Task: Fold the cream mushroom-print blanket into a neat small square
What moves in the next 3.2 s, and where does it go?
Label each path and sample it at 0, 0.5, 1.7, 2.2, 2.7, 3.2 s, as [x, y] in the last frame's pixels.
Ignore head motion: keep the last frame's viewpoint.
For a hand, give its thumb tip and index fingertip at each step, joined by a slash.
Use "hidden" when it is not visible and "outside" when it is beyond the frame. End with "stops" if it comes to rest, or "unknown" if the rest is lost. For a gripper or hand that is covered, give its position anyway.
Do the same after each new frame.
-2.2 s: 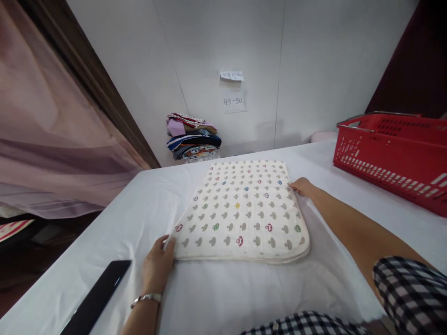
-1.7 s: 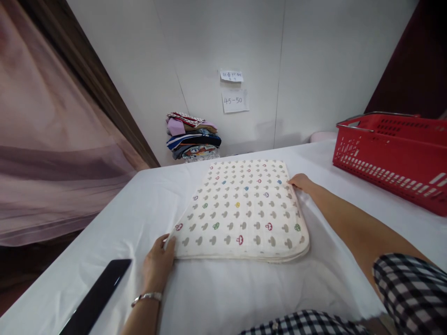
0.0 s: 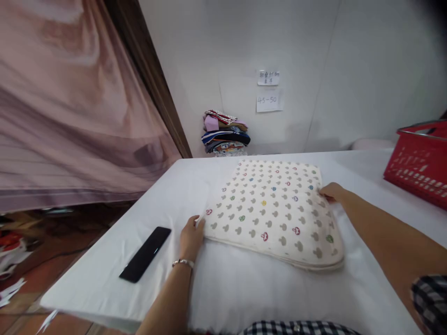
right hand: [319, 195]/[321, 192] [317, 193]/[321, 192] [320, 194]/[325, 190] [322, 234]/[332, 216] [330, 253]/[327, 241] [333, 260]/[324, 244]

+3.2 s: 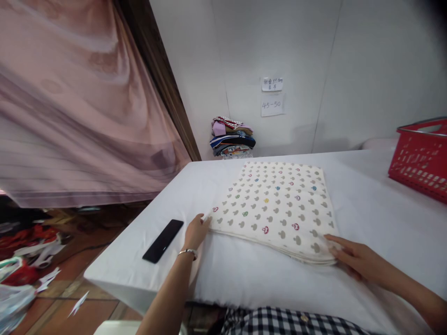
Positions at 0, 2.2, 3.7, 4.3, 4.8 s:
cream mushroom-print blanket: [278, 205] [272, 200] [248, 205] [248, 199] [274, 190]
left hand: [208, 217]/[204, 215] [308, 241]/[304, 232] [211, 220]/[211, 228] [210, 220]/[210, 216] [249, 219]/[248, 216]
right hand: [329, 249]/[324, 237] [316, 163]/[318, 161] [242, 159]/[246, 157] [270, 172]/[278, 165] [282, 160]/[290, 152]

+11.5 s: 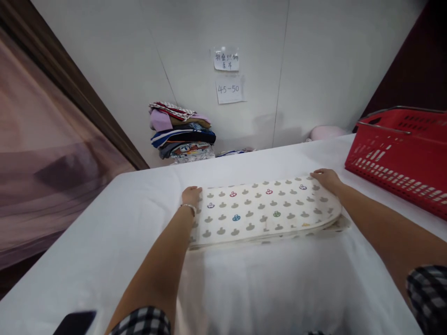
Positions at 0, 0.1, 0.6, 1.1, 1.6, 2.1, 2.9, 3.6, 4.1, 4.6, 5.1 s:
cream mushroom-print blanket: [264, 210] [264, 211] [263, 211] [268, 210] [275, 214] stops
left hand: [201, 189]/[199, 188] [201, 190]/[198, 188] [216, 208]/[211, 198] [213, 219]/[211, 207] [232, 237]/[232, 229] [251, 240]/[250, 234] [249, 238]/[250, 235] [250, 236]/[250, 237] [249, 233]/[247, 235] [251, 239]/[250, 237] [252, 236]/[253, 238]
right hand: [310, 175]/[312, 177] [310, 176]/[311, 178] [303, 203]/[300, 190] [319, 211]/[314, 201] [297, 229]/[289, 220] [286, 234]/[278, 230] [287, 234]/[282, 231] [287, 236]/[281, 233] [288, 233]/[283, 232] [286, 239]/[280, 234] [287, 232]/[282, 231]

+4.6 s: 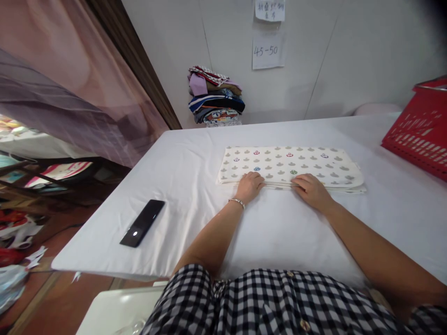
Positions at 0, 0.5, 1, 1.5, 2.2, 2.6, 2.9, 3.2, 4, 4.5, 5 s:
left hand: [264, 183]/[263, 183] [266, 181]/[266, 184] [273, 183]/[271, 188] [274, 183]/[272, 188] [278, 184]/[275, 187] [262, 182]/[264, 180] [231, 180]/[234, 178] [218, 177]/[223, 171] [213, 179]/[213, 180] stops

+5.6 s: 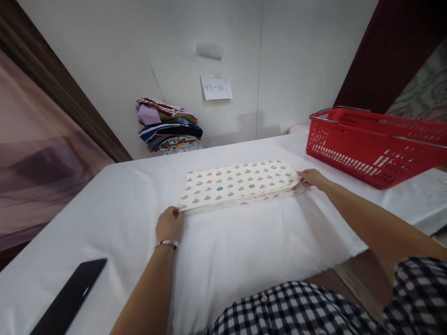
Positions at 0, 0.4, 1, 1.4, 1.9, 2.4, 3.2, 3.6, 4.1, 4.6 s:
right hand: [297, 174]/[299, 179] [291, 180]/[297, 180] [293, 178]/[299, 181] [290, 173]/[296, 174] [291, 179]/[298, 182] [293, 180]/[298, 181] [292, 174]/[297, 176] [288, 176]/[295, 177] [291, 184]/[300, 184] [293, 185]/[297, 184]

